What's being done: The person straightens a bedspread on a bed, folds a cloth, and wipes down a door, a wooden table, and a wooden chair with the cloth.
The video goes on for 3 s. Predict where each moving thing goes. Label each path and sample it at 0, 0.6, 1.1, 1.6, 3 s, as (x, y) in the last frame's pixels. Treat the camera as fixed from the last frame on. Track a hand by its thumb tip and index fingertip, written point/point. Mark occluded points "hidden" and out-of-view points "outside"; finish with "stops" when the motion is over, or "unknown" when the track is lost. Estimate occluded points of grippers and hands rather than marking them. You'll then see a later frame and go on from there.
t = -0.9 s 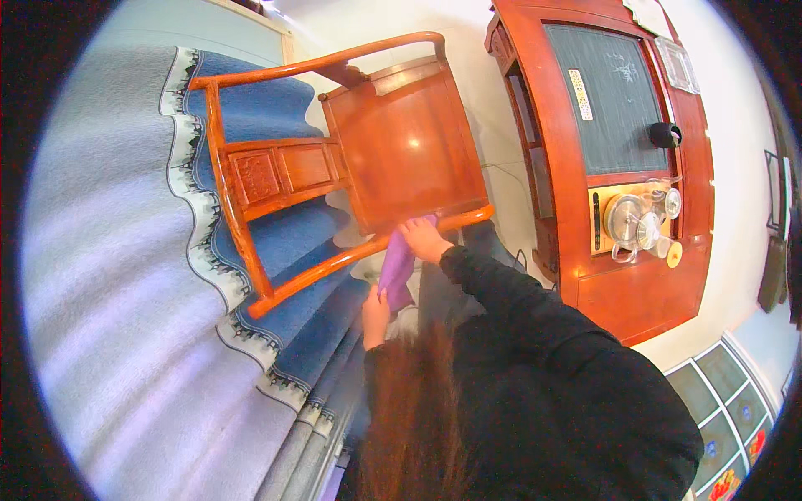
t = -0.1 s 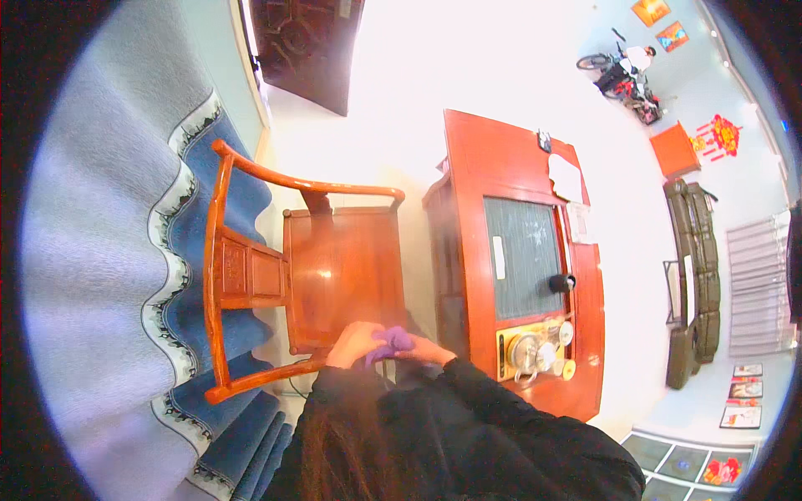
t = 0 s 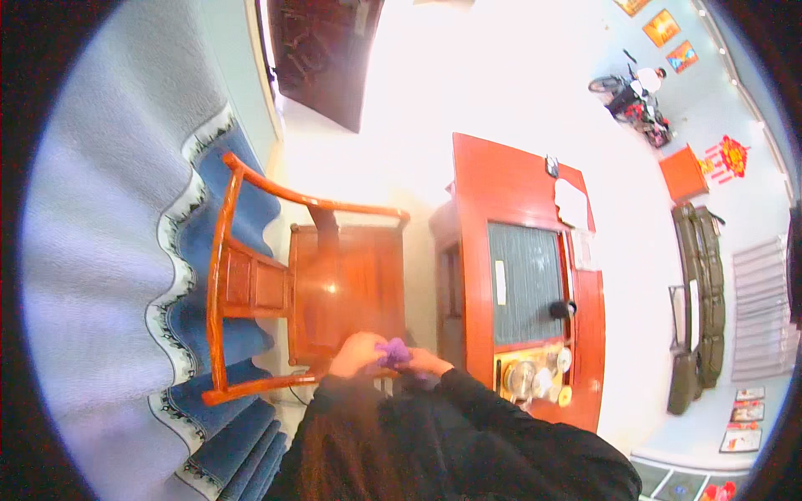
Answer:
purple cloth: (393, 353) (415, 341) (388, 341) (363, 291) (362, 316)
left hand: (387, 353)/(387, 343) (404, 339)/(409, 333) (367, 332)/(367, 330) (332, 275)/(330, 260) (358, 327)/(361, 312)
right hand: (395, 365)/(392, 351) (422, 342)/(420, 338) (414, 341)/(411, 337) (390, 270)/(387, 258) (385, 329)/(376, 316)

